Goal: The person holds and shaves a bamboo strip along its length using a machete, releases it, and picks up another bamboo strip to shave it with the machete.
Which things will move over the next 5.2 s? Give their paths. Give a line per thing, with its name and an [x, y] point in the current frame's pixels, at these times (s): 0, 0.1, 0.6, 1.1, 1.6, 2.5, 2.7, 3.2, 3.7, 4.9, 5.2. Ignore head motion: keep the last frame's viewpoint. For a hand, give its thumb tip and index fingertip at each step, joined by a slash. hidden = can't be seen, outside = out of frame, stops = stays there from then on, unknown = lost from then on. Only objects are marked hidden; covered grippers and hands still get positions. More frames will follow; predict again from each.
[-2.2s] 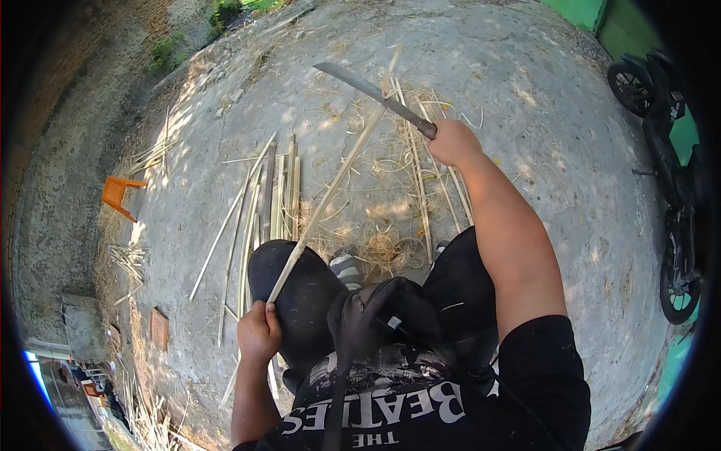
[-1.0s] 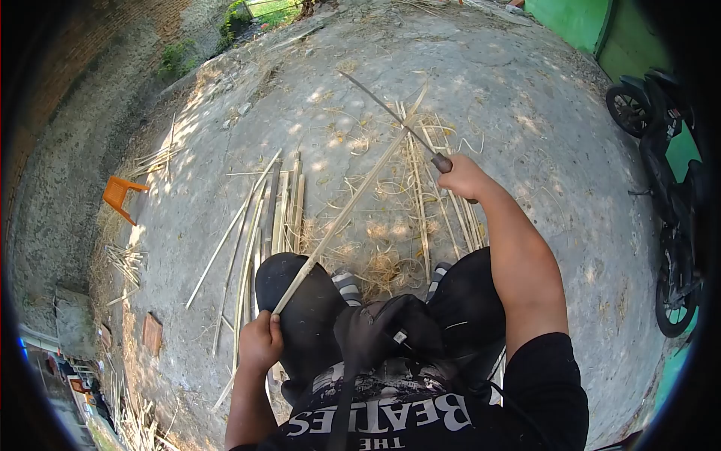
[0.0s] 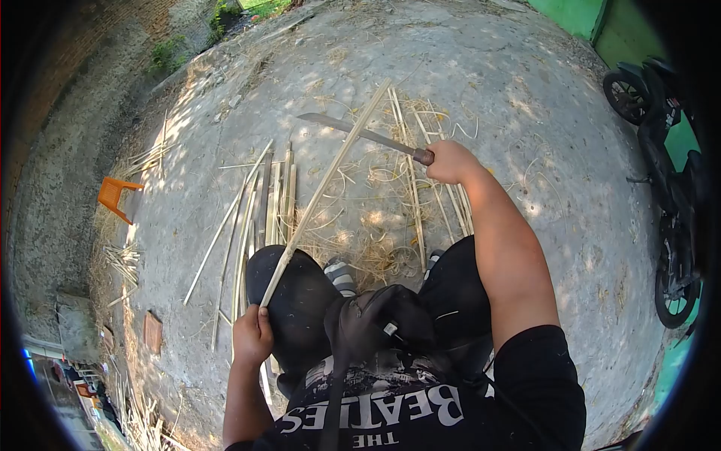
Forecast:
machete: [370, 135] [393, 116] [309, 178] [320, 162] [297, 195] [328, 135] [304, 184] [294, 192] [312, 192] [330, 150] [307, 160]
long bamboo strip: [318, 195] [308, 190] [315, 170] [317, 191] [305, 181] [316, 189] [324, 187] [314, 182] [330, 192] [319, 174] [311, 175]
left hand: [262, 309]/[261, 323] [260, 311]/[259, 325] [268, 278]/[268, 293] [272, 280]/[268, 294] [266, 280]/[265, 293] [268, 285]/[266, 297] [272, 282]/[269, 295] [268, 283]/[266, 296] [274, 284]/[270, 295] [271, 281]/[269, 295] [264, 285]/[264, 298]
right hand: [430, 168]/[435, 167] [434, 158]/[439, 158] [400, 186]/[398, 178] [397, 191]/[392, 188] [382, 202]/[377, 199] [397, 178]/[393, 173] [389, 202]/[384, 198] [382, 205]/[376, 201] [391, 198]/[388, 193] [409, 184]/[404, 180] [391, 182]/[386, 179]

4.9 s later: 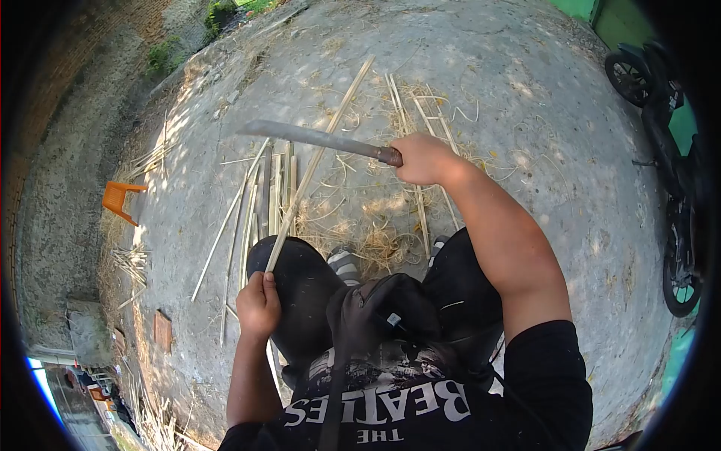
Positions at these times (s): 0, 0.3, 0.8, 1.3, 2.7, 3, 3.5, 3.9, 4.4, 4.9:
machete: [322, 139] [299, 150] [295, 177] [292, 213] [321, 120] [292, 198] [305, 198] [396, 74] [307, 147] [297, 200]
long bamboo strip: [313, 163] [304, 164] [315, 161] [322, 162] [291, 159] [312, 158] [327, 183] [241, 179] [289, 192] [289, 204]
left hand: [269, 273]/[269, 287] [263, 278]/[263, 290] [267, 280]/[268, 291] [265, 277]/[268, 288] [258, 278]/[263, 292] [265, 279]/[268, 291] [273, 300]/[276, 312] [234, 324]/[244, 337] [265, 308]/[269, 315] [260, 321]/[260, 328]
right hand: [405, 169]/[400, 166] [387, 168]/[381, 165] [386, 177]/[381, 173] [380, 190]/[373, 184] [405, 154]/[403, 151] [384, 176]/[380, 170] [392, 181]/[388, 176] [431, 137]/[437, 137] [392, 175]/[393, 164] [379, 199]/[376, 194]

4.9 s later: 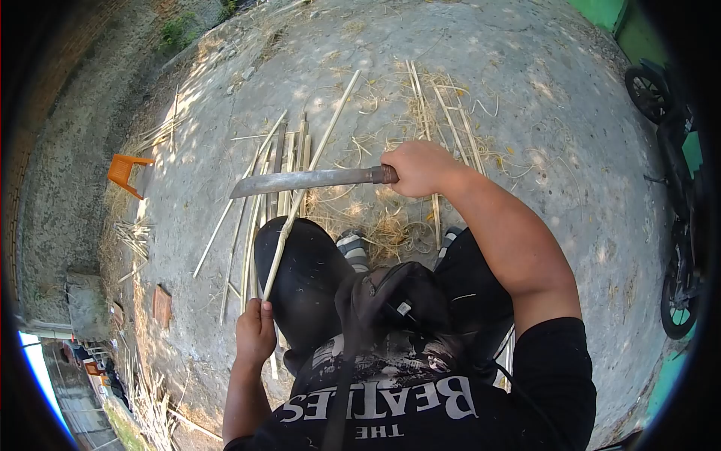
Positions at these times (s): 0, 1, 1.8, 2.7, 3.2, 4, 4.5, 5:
machete: [315, 178] [292, 206] [309, 185] [300, 196] [301, 214] [304, 191] [303, 185] [299, 184]
long bamboo strip: [305, 183] [309, 175] [308, 186] [318, 183] [324, 185] [315, 183] [307, 174] [313, 175]
right hand: [401, 184]/[398, 179] [382, 199]/[377, 193] [387, 191]/[389, 185] [378, 198]/[380, 186] [382, 203]/[380, 194] [387, 194]/[387, 189] [389, 188]/[387, 183] [386, 189]/[383, 183]

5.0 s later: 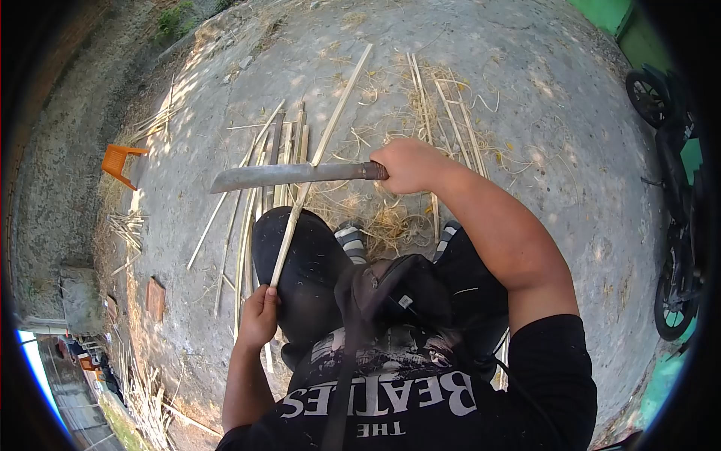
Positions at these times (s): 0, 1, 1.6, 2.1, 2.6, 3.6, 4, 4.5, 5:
machete: [301, 174] [397, 71] [312, 149] [316, 141] [304, 176] [322, 150] [336, 118] [308, 201] [327, 153]
long bamboo strip: [314, 165] [327, 178] [314, 169] [314, 164] [323, 161] [327, 166] [322, 166] [327, 162] [331, 164]
right hand: [389, 181]/[387, 174] [428, 132]/[433, 131] [393, 170]/[394, 163] [402, 165]/[400, 160] [393, 175]/[389, 168] [409, 171]/[405, 166] [416, 147]/[415, 142] [393, 180]/[388, 175] [416, 173]/[410, 167]

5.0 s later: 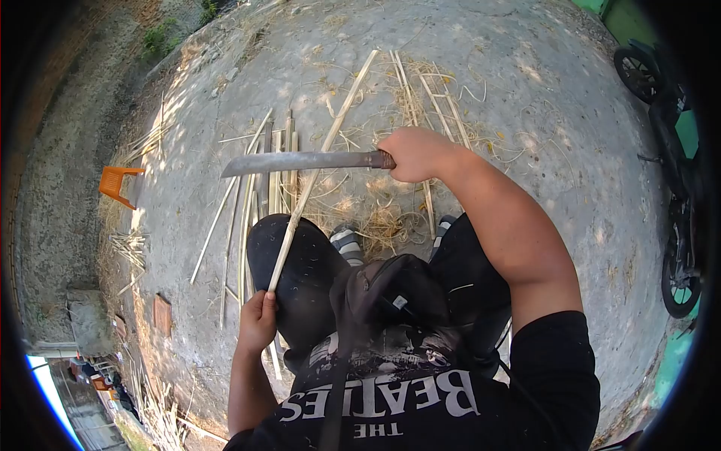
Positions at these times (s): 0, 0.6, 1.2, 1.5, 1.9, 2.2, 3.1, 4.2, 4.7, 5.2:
machete: [309, 160] [336, 120] [353, 101] [312, 196] [358, 98] [321, 159] [372, 93] [391, 68] [358, 113] [410, 53]
long bamboo strip: [315, 170] [319, 174] [316, 176] [320, 170] [319, 175] [325, 172] [322, 173] [324, 179] [331, 175] [330, 165]
right hand: [400, 171]/[393, 166] [415, 148]/[410, 144] [423, 139]/[423, 135] [400, 169]/[394, 165] [430, 134]/[431, 130] [415, 153]/[412, 148] [445, 127]/[444, 125] [449, 125]/[448, 120] [443, 138]/[445, 129] [457, 116]/[461, 114]

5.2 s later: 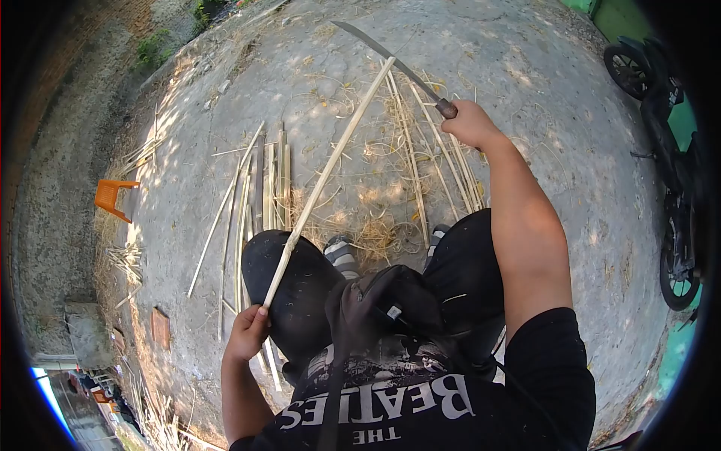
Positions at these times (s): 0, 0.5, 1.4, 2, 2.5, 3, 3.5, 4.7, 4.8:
machete: [398, 64] [386, 75] [301, 195] [302, 182] [317, 155] [329, 135] [344, 116] [311, 191] [336, 115]
long bamboo strip: [321, 180] [286, 179] [307, 196] [313, 191] [316, 194] [315, 196] [314, 189] stops
right hand: [446, 127]/[450, 124] [434, 124]/[436, 120] [386, 196]/[381, 191] [394, 176]/[388, 176] [402, 168]/[397, 166] [408, 156]/[404, 153] [422, 146]/[419, 145] [400, 169]/[394, 168] [416, 141]/[413, 139]

